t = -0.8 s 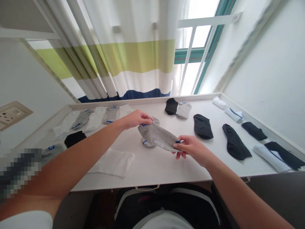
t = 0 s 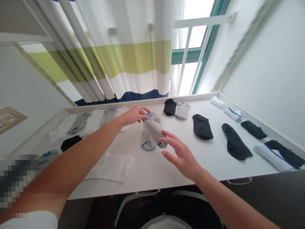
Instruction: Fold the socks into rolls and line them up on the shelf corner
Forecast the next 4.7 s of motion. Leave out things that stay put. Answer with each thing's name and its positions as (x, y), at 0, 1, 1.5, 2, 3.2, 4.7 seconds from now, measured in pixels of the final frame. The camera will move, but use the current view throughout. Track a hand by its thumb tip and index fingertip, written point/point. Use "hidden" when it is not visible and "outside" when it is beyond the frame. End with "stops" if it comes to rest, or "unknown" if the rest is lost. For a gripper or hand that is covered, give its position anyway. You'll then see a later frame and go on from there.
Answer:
grey ankle sock with blue marks: (156, 130) (149, 131) (149, 132) (148, 133) (148, 135) (151, 132)
left hand: (151, 119)/(150, 115) (151, 119)/(151, 117) (148, 120)/(149, 118) (147, 121)/(150, 120) (147, 123)/(149, 121) (149, 145)/(150, 146)
right hand: (162, 152)/(158, 140) (149, 159)/(143, 151) (158, 151)/(150, 143) (155, 153)/(146, 148) (164, 129)/(155, 123) (157, 126)/(154, 124)

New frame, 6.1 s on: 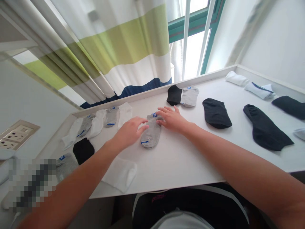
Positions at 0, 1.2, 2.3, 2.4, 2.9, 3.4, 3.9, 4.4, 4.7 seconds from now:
grey ankle sock with blue marks: (152, 131) (151, 131) (150, 125) (149, 121) (149, 123) (147, 125) stops
left hand: (148, 126)/(148, 123) (149, 117)/(147, 118) (150, 127)/(148, 128) (154, 138)/(152, 139) (150, 140)/(153, 141) (150, 143)/(152, 139) (149, 138)/(150, 141) (150, 141)/(148, 143) (149, 139)/(149, 144)
right hand: (158, 121)/(155, 115) (162, 119)/(155, 116) (157, 139)/(157, 139) (158, 140)/(157, 139) (157, 141)/(156, 140) (156, 138)/(156, 140) (155, 140)/(157, 138) (155, 138)/(156, 141) (153, 140)/(154, 139)

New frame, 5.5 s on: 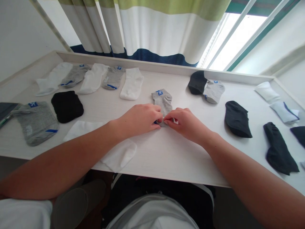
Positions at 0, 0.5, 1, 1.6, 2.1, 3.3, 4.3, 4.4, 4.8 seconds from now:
left hand: (158, 125)/(158, 125) (159, 122)/(157, 124) (159, 121)/(158, 123) (161, 122)/(160, 120) (159, 120)/(158, 121) (161, 121)/(161, 118) (159, 123)/(161, 120) stops

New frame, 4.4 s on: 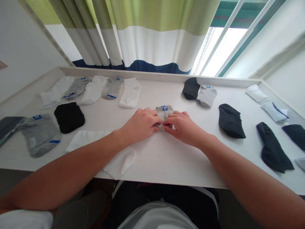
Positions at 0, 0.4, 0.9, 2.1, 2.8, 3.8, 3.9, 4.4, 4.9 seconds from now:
grey ankle sock with blue marks: (163, 116) (163, 117) (164, 118) (162, 119) (163, 120) stops
left hand: (157, 128)/(158, 127) (158, 126)/(158, 127) (157, 126)/(159, 125) (158, 122)/(158, 123) (158, 124)/(159, 122) (157, 122)/(158, 122) (158, 121)/(157, 122) (157, 124)/(160, 121) (159, 122)/(157, 123)
right hand: (163, 127)/(165, 131) (164, 129)/(167, 129) (165, 125)/(169, 130) (164, 128)/(165, 124) (164, 126)/(166, 125) (164, 128)/(165, 122) (164, 127)/(166, 125) stops

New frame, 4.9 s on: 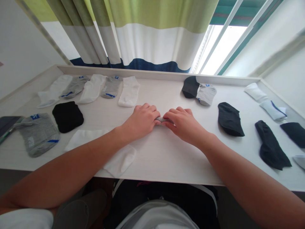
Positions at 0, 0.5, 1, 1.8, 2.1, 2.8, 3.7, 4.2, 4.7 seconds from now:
grey ankle sock with blue marks: (161, 120) (158, 124) (160, 123) (165, 113) (165, 107) (160, 105) outside (294, 132) (289, 136)
grey ankle sock with blue marks: (161, 120) (158, 124) (160, 123) (165, 113) (165, 107) (160, 105) outside (294, 132) (289, 136)
left hand: (159, 120)/(157, 121) (163, 129)/(160, 123) (162, 128)/(159, 123) (165, 113)/(164, 110) (162, 105)/(162, 104) (160, 96)/(158, 98) outside (296, 129)/(293, 120) (288, 127)/(294, 125)
right hand: (163, 122)/(165, 124) (164, 124)/(160, 127) (162, 127)/(162, 123) (170, 113)/(169, 111) (175, 105)/(169, 106) (176, 103)/(174, 103) outside outside outside

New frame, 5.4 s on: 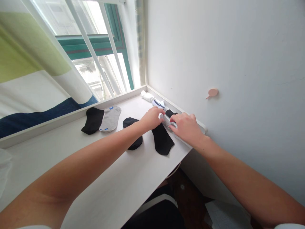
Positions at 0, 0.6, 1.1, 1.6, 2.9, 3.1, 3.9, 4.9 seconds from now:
black ankle sock: (163, 140) (161, 136) (160, 137) (157, 147) (54, 183) (55, 185) (56, 184) (45, 186)
left hand: (162, 119)/(165, 116) (156, 122)/(153, 121) (151, 123)/(150, 122) (145, 136)/(150, 130) outside/(43, 212) outside/(43, 211) outside/(67, 204) (54, 215)/(65, 214)
right hand: (170, 125)/(171, 124) (167, 156)/(167, 154) (166, 159)/(165, 157) (167, 156)/(171, 158) (53, 157)/(52, 153) (58, 162)/(55, 161) (74, 162)/(70, 152) (136, 155)/(134, 156)

